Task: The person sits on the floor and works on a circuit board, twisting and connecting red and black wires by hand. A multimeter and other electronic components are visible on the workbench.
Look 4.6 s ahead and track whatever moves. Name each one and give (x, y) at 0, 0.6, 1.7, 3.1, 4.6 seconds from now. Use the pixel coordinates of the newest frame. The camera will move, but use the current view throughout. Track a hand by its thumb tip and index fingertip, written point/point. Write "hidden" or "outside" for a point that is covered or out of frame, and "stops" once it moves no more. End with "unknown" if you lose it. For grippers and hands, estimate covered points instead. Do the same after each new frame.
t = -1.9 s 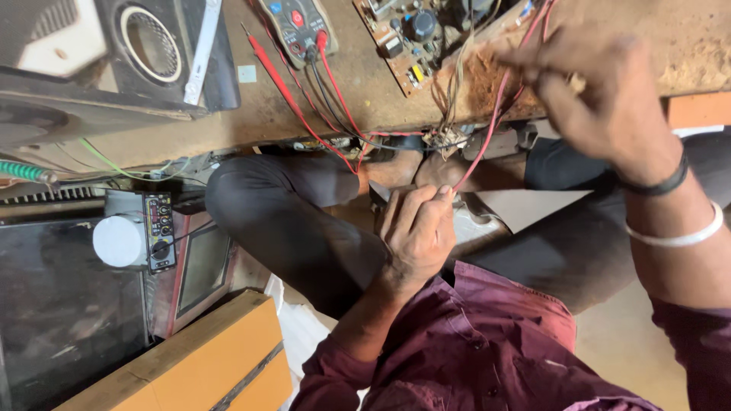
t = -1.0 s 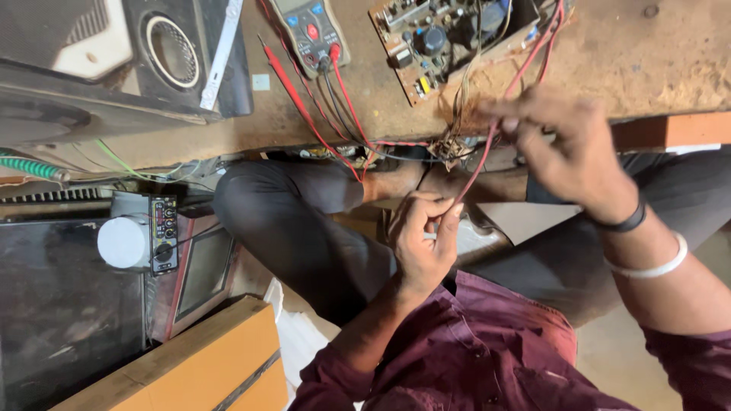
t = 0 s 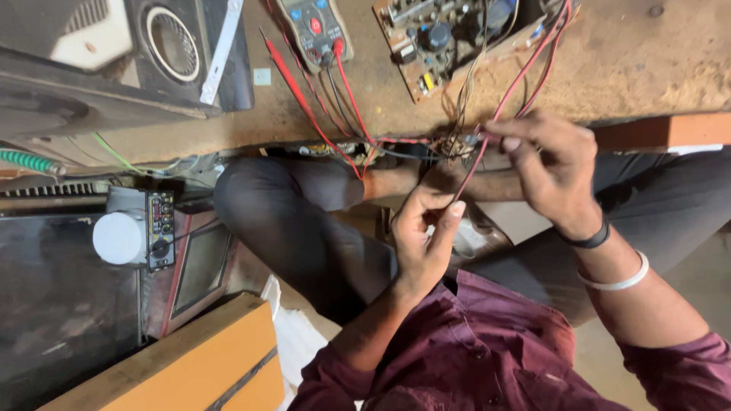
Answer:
thick red wire with grey suction cap: (479, 155) (487, 142) (494, 141) (506, 147) (505, 150)
small red-handled blade: (479, 130) hidden hidden (477, 180) hidden
left hand: (461, 207)/(453, 206) (464, 210)/(459, 206) (459, 207)/(451, 210) (479, 215)/(468, 210) (481, 214)/(467, 211)
right hand: (506, 145)/(492, 137) (507, 167)/(481, 155) (509, 171)/(493, 165) (508, 175)/(492, 165) (500, 197)/(486, 187)

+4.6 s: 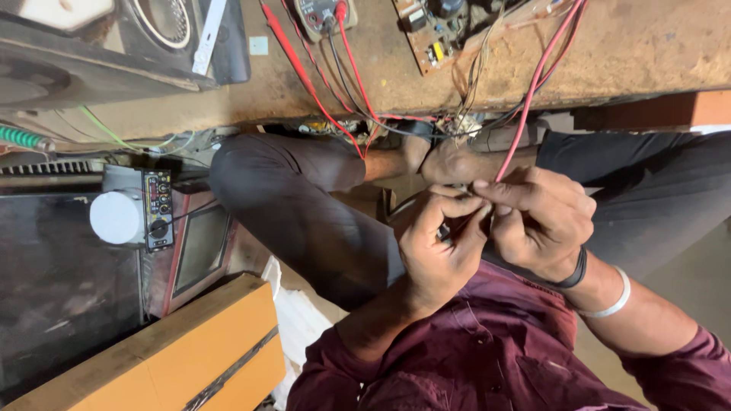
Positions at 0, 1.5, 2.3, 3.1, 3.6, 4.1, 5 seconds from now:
thick red wire with grey suction cap: (516, 137) (490, 125) (491, 132) (493, 125) (492, 109) (492, 103) (520, 77)
small red-handled blade: hidden hidden hidden (501, 83) (558, 93) (612, 103) outside
left hand: (488, 205)/(473, 201) (452, 194)/(471, 185) (458, 190)/(474, 182) (439, 181)/(448, 165) (438, 181)/(439, 162) (475, 111)/(516, 114) (483, 105)/(498, 77)
right hand: (509, 187)/(494, 177) (551, 67)/(527, 41) (528, 120)/(489, 105) (544, 98)/(510, 78) (529, 135)/(503, 125) (614, 124)/(614, 97) outside

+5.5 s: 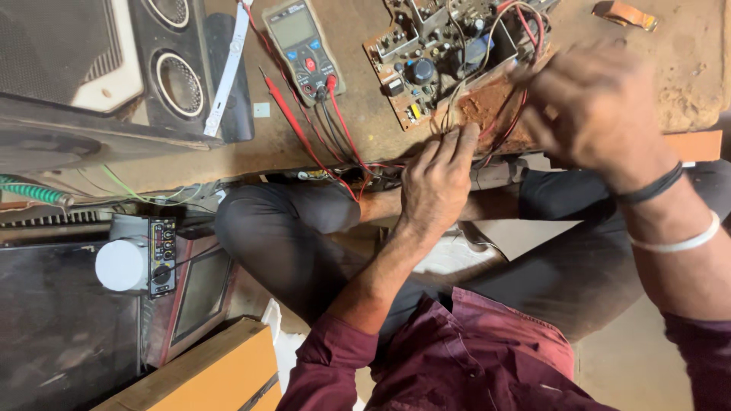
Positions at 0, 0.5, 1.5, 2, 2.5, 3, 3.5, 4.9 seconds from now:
thick red wire with grey suction cap: (491, 123) (489, 120) (495, 111) (487, 114) (493, 97) (479, 119) (471, 137) (485, 144)
left hand: (461, 153)/(471, 123) (459, 157)/(468, 127) (461, 153)/(466, 128) (461, 146)/(462, 132) (458, 143)/(462, 121) (461, 150)/(462, 129) (465, 163)/(473, 126) (479, 176)/(481, 130)
right hand: (538, 98)/(527, 77) (528, 115)/(511, 97) (506, 136)/(486, 112) (499, 137)/(474, 118) (503, 124)/(482, 97) (492, 143)/(474, 123) (517, 109)/(506, 84) (526, 140)/(493, 126)

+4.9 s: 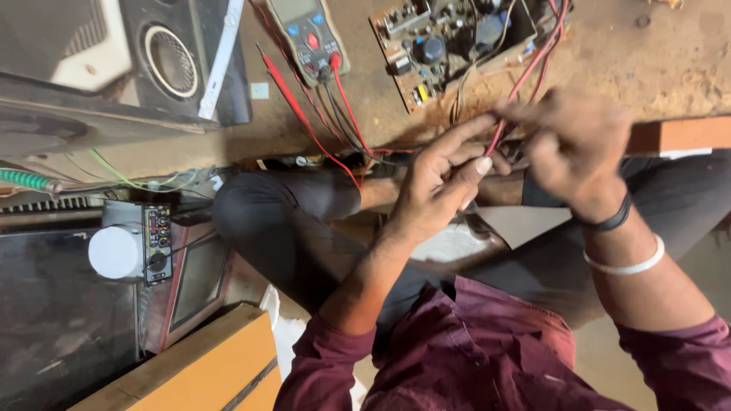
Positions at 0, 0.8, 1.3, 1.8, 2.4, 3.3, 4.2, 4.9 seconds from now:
thick red wire with grey suction cap: (497, 135) (501, 134) (510, 109) (496, 123) (496, 115) (484, 156) (498, 157) (488, 154)
left hand: (490, 168)/(493, 119) (480, 161)/(487, 112) (461, 165)/(498, 120) (463, 161)/(470, 115) (465, 155)/(463, 105) (448, 226)/(455, 201) (462, 239)/(469, 209) (462, 251)/(457, 192)
right hand: (541, 131)/(508, 115) (543, 127)/(508, 112) (526, 139)/(505, 124) (515, 151)/(494, 130) (499, 147)/(482, 125) (517, 151)/(487, 134) (506, 197)/(482, 184) (490, 206)/(467, 190)

